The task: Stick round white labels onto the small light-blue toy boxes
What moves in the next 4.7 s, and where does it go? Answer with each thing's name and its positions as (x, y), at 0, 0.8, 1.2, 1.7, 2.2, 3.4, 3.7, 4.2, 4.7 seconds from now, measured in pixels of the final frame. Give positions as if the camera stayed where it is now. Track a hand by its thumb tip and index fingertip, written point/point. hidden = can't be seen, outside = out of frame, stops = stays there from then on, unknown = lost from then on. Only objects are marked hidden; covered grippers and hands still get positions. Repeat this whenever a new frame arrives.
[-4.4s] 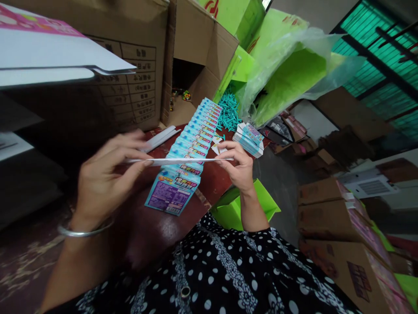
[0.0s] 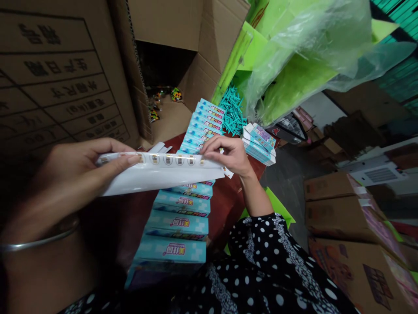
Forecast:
right hand: (205, 150)/(207, 155) (207, 121)/(211, 125) (206, 121)/(210, 126) (209, 125)/(209, 118) (187, 157)/(191, 160) (190, 155)/(193, 160) (218, 115)/(218, 122) (209, 118)/(212, 120) (205, 119)/(203, 116)

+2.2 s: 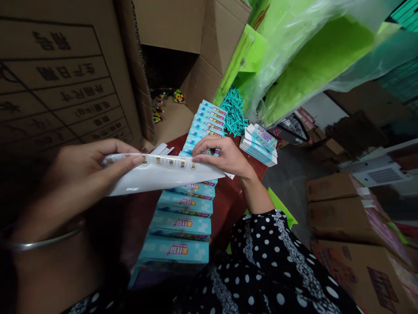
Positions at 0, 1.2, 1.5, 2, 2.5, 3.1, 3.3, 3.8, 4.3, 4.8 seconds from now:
white label backing strip: (163, 172) (161, 171) (161, 170) (163, 171) (165, 168) (157, 165) (157, 167) (158, 167) (160, 167) (163, 165)
left hand: (144, 157)/(138, 162) (142, 157)/(137, 163) (139, 155)/(134, 161) (142, 156)/(137, 162) (143, 157)/(140, 162) (138, 156)/(137, 159) (136, 154)/(135, 161) (135, 152)/(132, 160) (136, 153)/(135, 160) (139, 154)/(138, 159)
right hand: (190, 159)/(194, 161) (193, 156)/(195, 161) (220, 117)/(220, 123) (210, 119)/(214, 121) (207, 120)/(204, 118) (181, 154)/(191, 158) (181, 152)/(189, 158) (206, 119)/(205, 124) (212, 115)/(216, 116) (198, 116)/(200, 123)

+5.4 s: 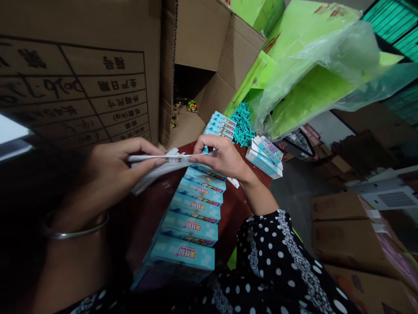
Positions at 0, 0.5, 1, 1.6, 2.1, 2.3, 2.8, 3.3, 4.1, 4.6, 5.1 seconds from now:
white label backing strip: (175, 162) (175, 166) (177, 166) (178, 164) (180, 164) (178, 166) (174, 168) (151, 130) (152, 174) stops
row of light-blue toy boxes: (202, 188) (202, 188) (202, 188) (202, 188) (202, 188) (202, 188) (202, 188) (202, 188) (202, 188) (211, 188) (201, 210)
left hand: (164, 157)/(161, 159) (162, 157)/(157, 161) (156, 153)/(151, 159) (159, 154)/(154, 159) (160, 154)/(156, 158) (162, 155)/(158, 158) (159, 154)/(156, 160) (130, 134)/(127, 128) (127, 207)/(119, 178) (160, 276)/(137, 239) (148, 301)/(107, 301)
right hand: (186, 157)/(197, 160) (186, 156)/(186, 158) (229, 110)/(231, 115) (221, 119)/(226, 121) (211, 114)/(209, 120) (180, 147)/(185, 150) (177, 156)/(178, 160) (228, 110)/(234, 114) (222, 116)/(225, 114) (222, 110)/(224, 123) unknown

